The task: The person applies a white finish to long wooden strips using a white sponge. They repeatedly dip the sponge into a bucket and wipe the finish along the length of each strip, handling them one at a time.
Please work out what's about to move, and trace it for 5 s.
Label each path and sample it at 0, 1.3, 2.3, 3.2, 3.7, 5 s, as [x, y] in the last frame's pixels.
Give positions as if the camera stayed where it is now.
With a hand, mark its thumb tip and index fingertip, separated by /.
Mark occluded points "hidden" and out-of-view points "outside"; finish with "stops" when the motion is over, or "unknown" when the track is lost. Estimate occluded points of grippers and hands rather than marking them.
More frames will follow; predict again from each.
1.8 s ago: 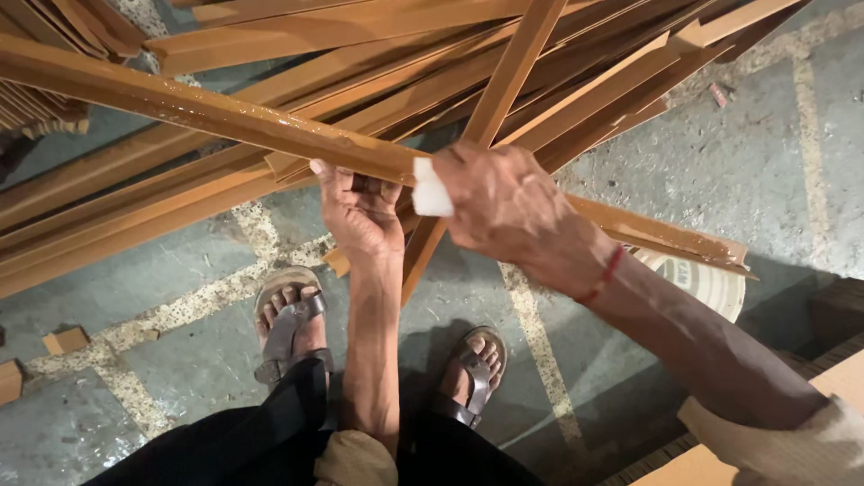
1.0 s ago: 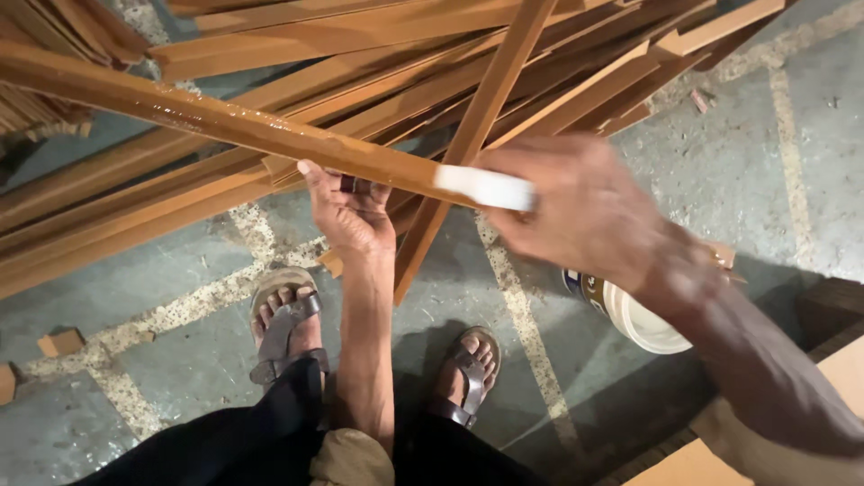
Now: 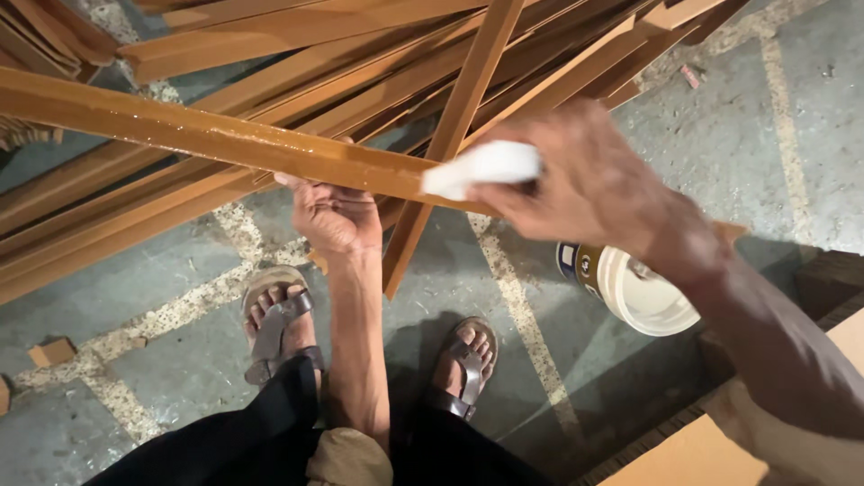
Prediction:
long brown angled strip: [331, 162] [324, 155] [337, 153] [432, 172] [444, 182] [437, 180]
white foam sponge: [486, 166] [419, 162] [510, 200] [690, 232] [813, 259] [756, 216]
left hand: [280, 174]/[307, 144] [275, 173]/[310, 148] [287, 168]/[302, 159] [284, 155]/[303, 130] [278, 146]/[306, 164] [265, 149]/[296, 186]
right hand: [485, 189]/[477, 149] [414, 177]/[402, 155] [534, 211]/[546, 197] [706, 254]/[711, 236] [810, 271]/[833, 263] [733, 231]/[749, 206]

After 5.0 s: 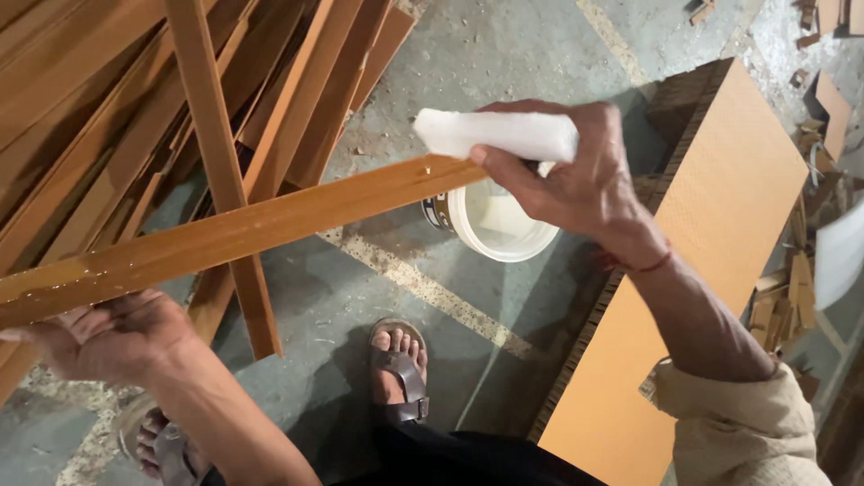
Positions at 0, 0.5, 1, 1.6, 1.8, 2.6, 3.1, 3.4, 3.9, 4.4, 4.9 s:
long brown angled strip: [250, 229] [255, 234] [265, 237] [257, 234] [259, 232] [268, 225] [262, 233] [256, 235] [257, 228] stops
white foam sponge: [497, 135] [430, 202] [546, 172] [477, 176] [505, 174] [568, 162] [586, 155] [527, 163] [590, 130] [565, 141] [527, 147]
left hand: [8, 324]/[77, 337] [11, 307]/[57, 300] [34, 311]/[42, 274] [32, 314]/[50, 282] [31, 305]/[50, 276] [38, 307]/[75, 293] [45, 307]/[67, 302] [22, 316]/[44, 290] [35, 316]/[87, 315] [22, 318]/[72, 312] [18, 319]/[86, 335]
right hand: [485, 161]/[487, 128] [447, 210]/[421, 182] [567, 182]/[554, 152] [495, 186]/[469, 164] [529, 184]/[503, 158] [568, 171]/[554, 147] [601, 168]/[582, 141] [552, 183]/[526, 150] [574, 139]/[586, 111] [548, 148]/[557, 131] [516, 160]/[506, 136]

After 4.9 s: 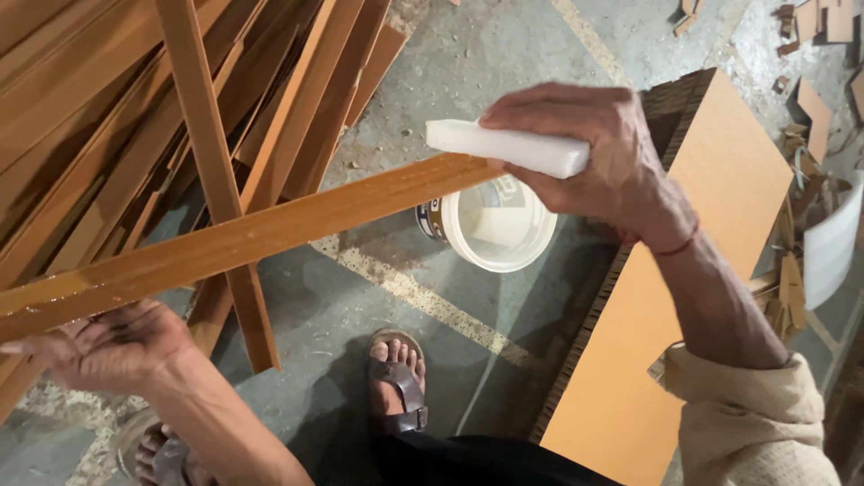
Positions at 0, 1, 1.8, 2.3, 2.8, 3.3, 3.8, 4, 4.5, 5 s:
long brown angled strip: [248, 238] [251, 235] [248, 232] [235, 236] [232, 241] [223, 245] [224, 242] [228, 242] [223, 243] [252, 234]
white foam sponge: [509, 146] [541, 155] [557, 132] [507, 162] [441, 100] [376, 131] [349, 179] [351, 194] [488, 155] [563, 143]
left hand: [14, 338]/[82, 351] [14, 338]/[46, 294] [16, 338]/[69, 329] [28, 333]/[44, 289] [65, 310]/[80, 332] [66, 319]/[59, 337] [52, 320]/[81, 327] [62, 316]/[85, 331] [27, 325]/[48, 324] [33, 320]/[69, 328]
right hand: [500, 158]/[488, 135] [566, 171]/[553, 145] [565, 140]/[551, 116] [512, 174]/[491, 147] [426, 136]/[421, 112] [384, 147]/[392, 145] [358, 200]/[344, 177] [360, 198]/[337, 185] [513, 163]/[476, 147] [562, 144]/[552, 132]

